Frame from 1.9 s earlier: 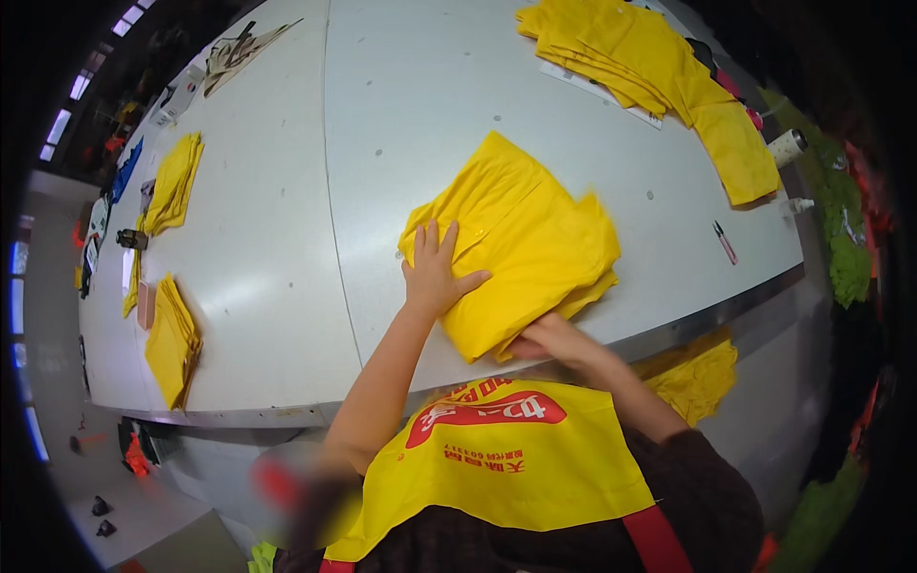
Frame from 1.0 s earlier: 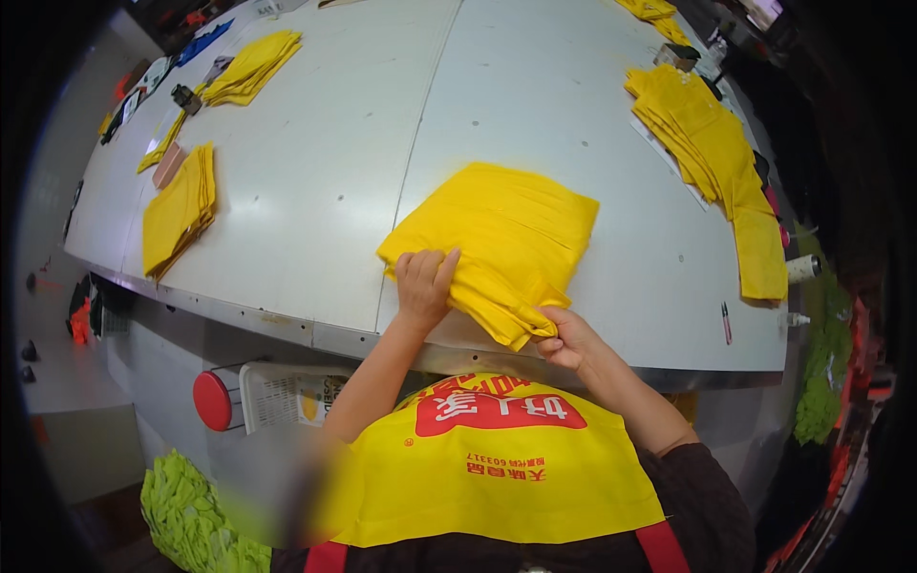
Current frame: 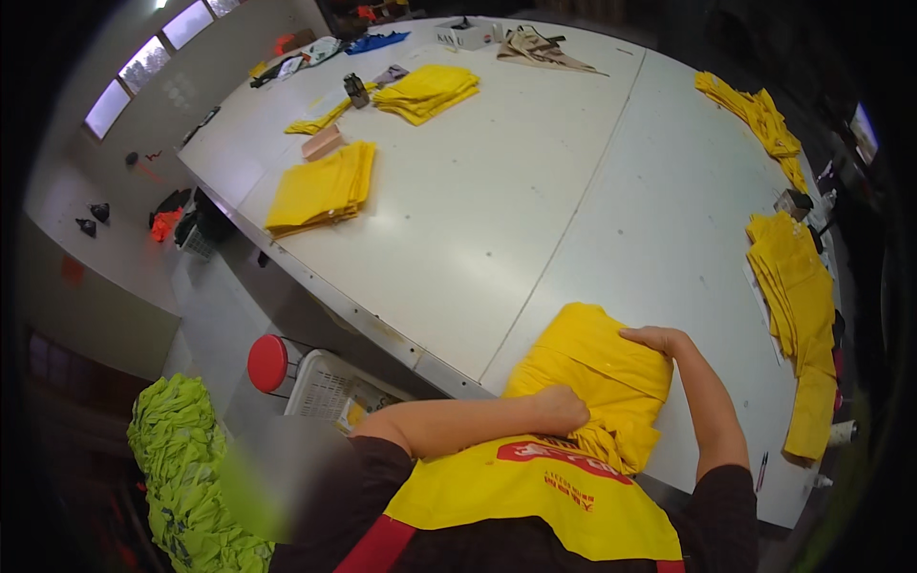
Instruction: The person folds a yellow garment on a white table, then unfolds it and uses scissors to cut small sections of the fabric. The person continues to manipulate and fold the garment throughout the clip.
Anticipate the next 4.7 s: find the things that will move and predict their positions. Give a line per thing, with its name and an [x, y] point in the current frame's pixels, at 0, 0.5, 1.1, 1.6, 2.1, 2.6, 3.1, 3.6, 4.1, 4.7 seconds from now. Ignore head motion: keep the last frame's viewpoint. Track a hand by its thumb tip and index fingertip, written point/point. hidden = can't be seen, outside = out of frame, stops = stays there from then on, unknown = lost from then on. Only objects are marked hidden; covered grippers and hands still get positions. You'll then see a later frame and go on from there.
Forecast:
yellow raincoat: [595, 380] [563, 378] [640, 369] [676, 374] [675, 374] [658, 368] [558, 392] [591, 373] [593, 404] [602, 407]
yellow packaging bag with printed front: [319, 189] [319, 189] [319, 189] [343, 195] [540, 313] [542, 318] [551, 288] [557, 262] [555, 283] [622, 284]
left hand: [567, 426]/[566, 419] [569, 433]/[579, 416] [381, 214]/[378, 208] [390, 216]/[389, 216] [539, 370]/[540, 359] [530, 365]/[528, 362] [512, 321]/[514, 324] [533, 338]/[533, 333] [551, 386]/[558, 382] [542, 366]/[545, 342]
right hand: [620, 342]/[622, 352] [563, 434]/[588, 383] [640, 394]/[660, 362] [670, 392]/[686, 367] [675, 387]/[688, 366] [660, 384]/[671, 358] [596, 411]/[592, 368] [604, 390]/[613, 362] [589, 380]/[587, 358] [603, 381]/[585, 359]

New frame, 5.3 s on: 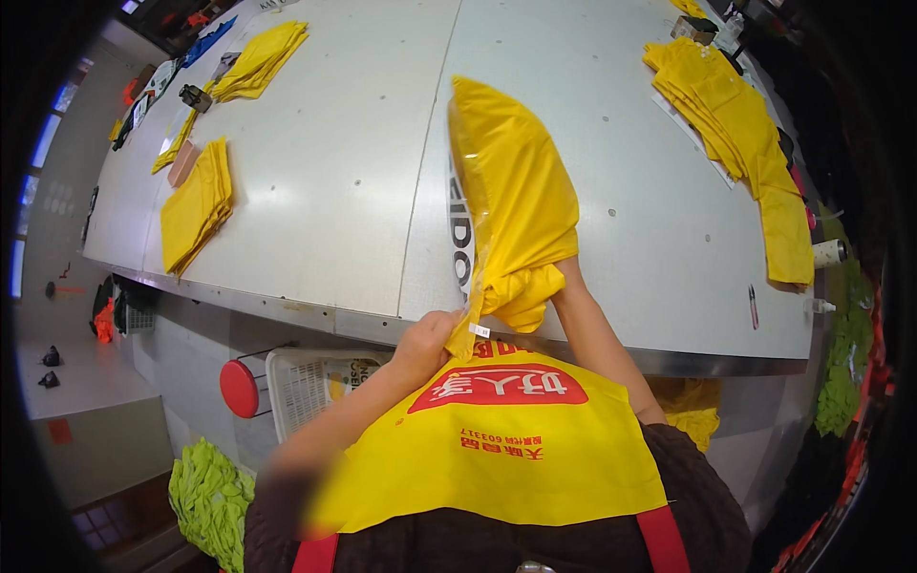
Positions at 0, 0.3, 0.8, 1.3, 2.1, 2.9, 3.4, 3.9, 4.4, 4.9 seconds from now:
yellow raincoat: [521, 289] [502, 269] [545, 234] [507, 233] [517, 229] [550, 212] [567, 214] [578, 224] [570, 213] [546, 202]
yellow packaging bag with printed front: [509, 186] [504, 166] [523, 159] [500, 179] [512, 180] [500, 163] [500, 165] [506, 170] [494, 165] [474, 178]
left hand: [453, 334]/[461, 312] [440, 283]/[437, 278] [492, 309]/[475, 316] [479, 269]/[478, 287] [500, 276]/[499, 265] [499, 200]/[487, 202] [517, 207]/[504, 211] [531, 215]/[517, 218] [520, 214]/[505, 215] [509, 215]/[494, 215]
right hand: [538, 217]/[529, 201] [526, 205]/[519, 190] [543, 174]/[540, 163] [505, 167]/[524, 143] [532, 237]/[531, 223] [486, 216]/[487, 204] [492, 227]/[493, 199] [507, 180]/[517, 147] [484, 167]/[491, 140] [444, 220]/[444, 191]

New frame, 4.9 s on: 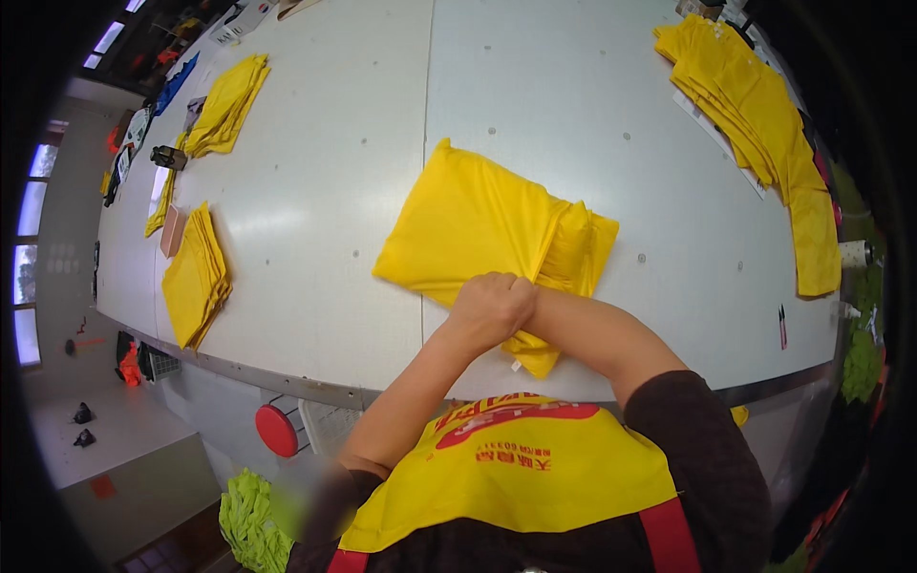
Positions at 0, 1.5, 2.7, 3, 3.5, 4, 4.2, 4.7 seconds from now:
yellow raincoat: [567, 251] [532, 325] [498, 317] [480, 324] [502, 345] [491, 342] [516, 343] [498, 363]
yellow packaging bag with printed front: [484, 241] [535, 259] [520, 281] [518, 284] [526, 286] [521, 279] [522, 292] [517, 307]
left hand: [529, 290]/[513, 295] [464, 339]/[473, 321] [499, 349]/[493, 343] [483, 362]/[481, 356] [477, 384]/[477, 377] [586, 382]/[589, 371] [581, 380]/[581, 375] [580, 382]/[575, 378]
right hand: [457, 287]/[452, 250] [526, 334]/[501, 312] [514, 318]/[476, 277] [513, 333]/[468, 321] [512, 363]/[498, 357] [497, 350]/[471, 338] [527, 360]/[499, 312] [550, 325]/[527, 284]

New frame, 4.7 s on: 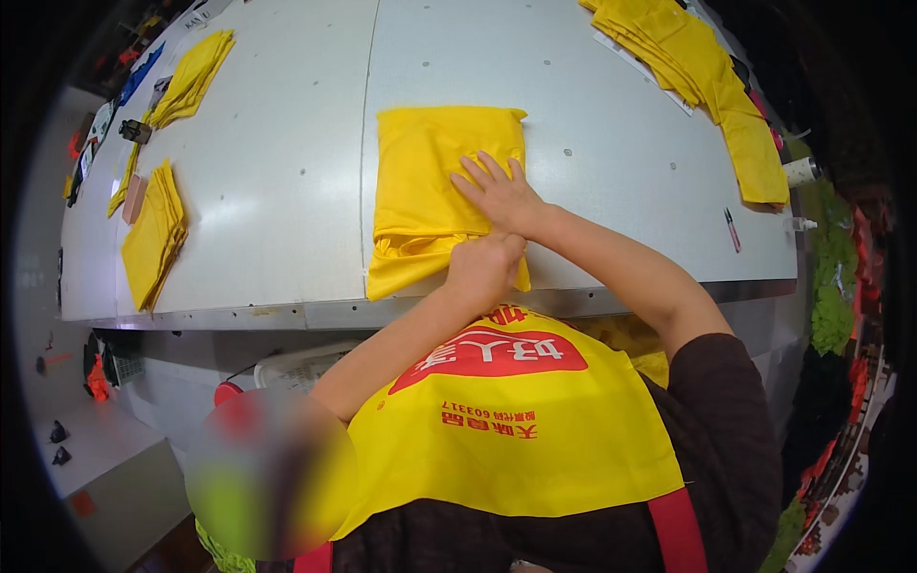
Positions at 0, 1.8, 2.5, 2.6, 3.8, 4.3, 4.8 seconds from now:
yellow raincoat: [433, 244] [453, 236] [440, 247] hidden hidden hidden hidden
yellow packaging bag with printed front: [449, 193] [457, 188] [458, 186] [455, 186] [454, 207] [452, 207] [406, 224]
left hand: [519, 258]/[513, 255] [437, 251]/[430, 235] [428, 263]/[425, 254] [426, 264]/[418, 249] [411, 285]/[367, 249] [455, 300]/[449, 257] [374, 318]/[366, 298]
right hand: [485, 218]/[458, 177] [501, 230]/[508, 245] [461, 237]/[468, 251] [434, 235]/[443, 250] [400, 275]/[411, 264] [509, 178]/[522, 179] [440, 187]/[434, 134]

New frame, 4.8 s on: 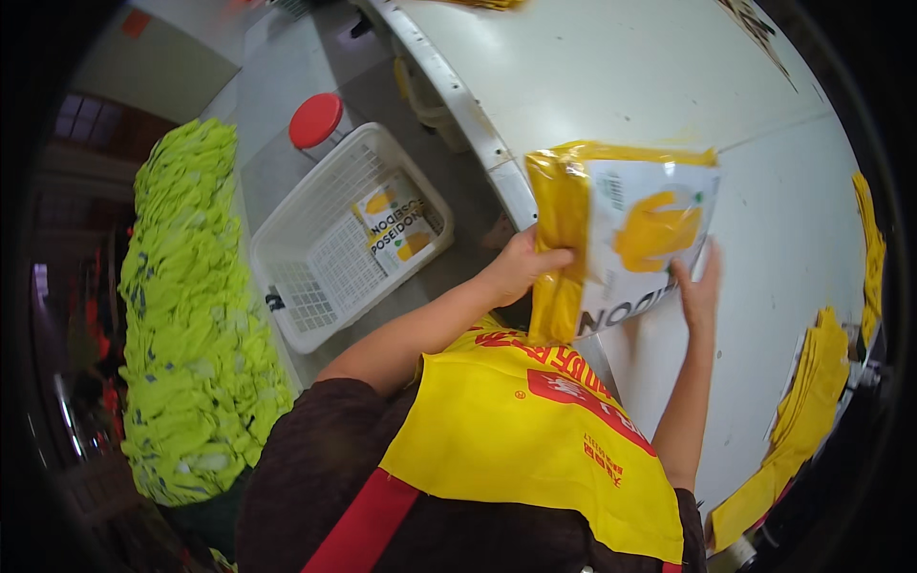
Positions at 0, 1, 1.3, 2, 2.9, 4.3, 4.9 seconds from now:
yellow packaging bag with printed front: [623, 236] [360, 249] [353, 187] hidden hidden hidden hidden
yellow raincoat: hidden hidden hidden [579, 472] [584, 489] [607, 531] [621, 386]
left hand: [568, 252]/[575, 233] [313, 266]/[321, 268] [317, 236]/[312, 241] [542, 321]/[550, 319] [649, 431]/[674, 422] [530, 461]/[605, 415] [567, 303]/[611, 244]
right hand: [677, 262]/[713, 240] [375, 217]/[388, 194] [404, 212]/[414, 206] [495, 429]/[495, 429] [540, 496]/[544, 492] unknown

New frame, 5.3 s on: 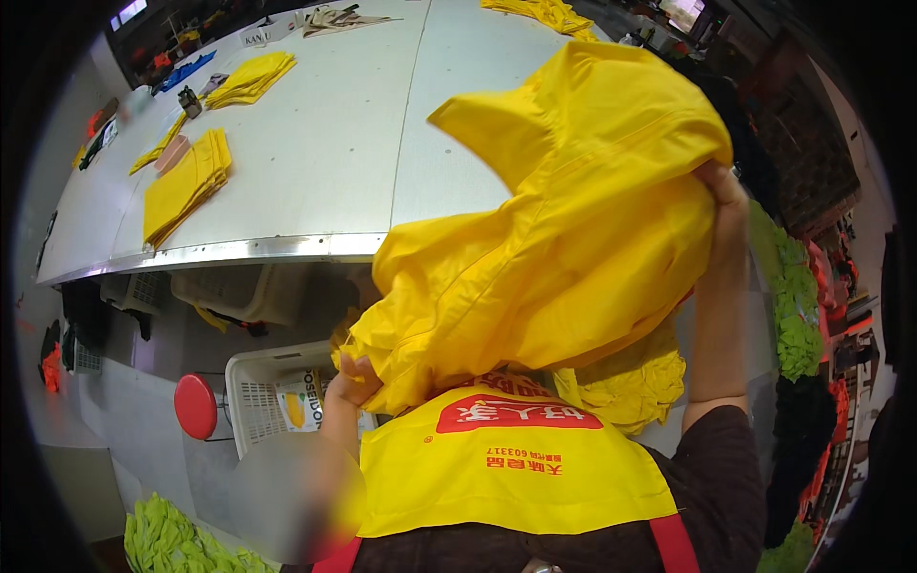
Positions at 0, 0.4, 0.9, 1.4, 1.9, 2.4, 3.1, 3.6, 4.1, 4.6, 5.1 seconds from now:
yellow raincoat: [552, 244] [545, 257] [522, 235] [496, 123] [485, 164] [487, 151] [507, 143] [517, 149] [515, 154] [529, 172] [516, 182]
left hand: [356, 364]/[398, 336] [357, 305]/[359, 285] [253, 165]/[259, 153] [273, 33]/[252, 29] [443, 153]/[437, 133] [466, 155]/[461, 141] [475, 159]/[479, 168] [470, 187]/[469, 192] [422, 173]/[417, 160] [405, 137]/[405, 136] [402, 140]/[389, 140]
right hand: [703, 156]/[673, 139] [685, 196]/[670, 180] [747, 186]/[732, 179] [665, 90]/[670, 82] [529, 176]/[539, 150] [482, 96]/[488, 83] [545, 165]/[533, 161] [466, 203]/[457, 204] [483, 191]/[476, 195] [532, 195]/[536, 159] [549, 147]/[551, 149]

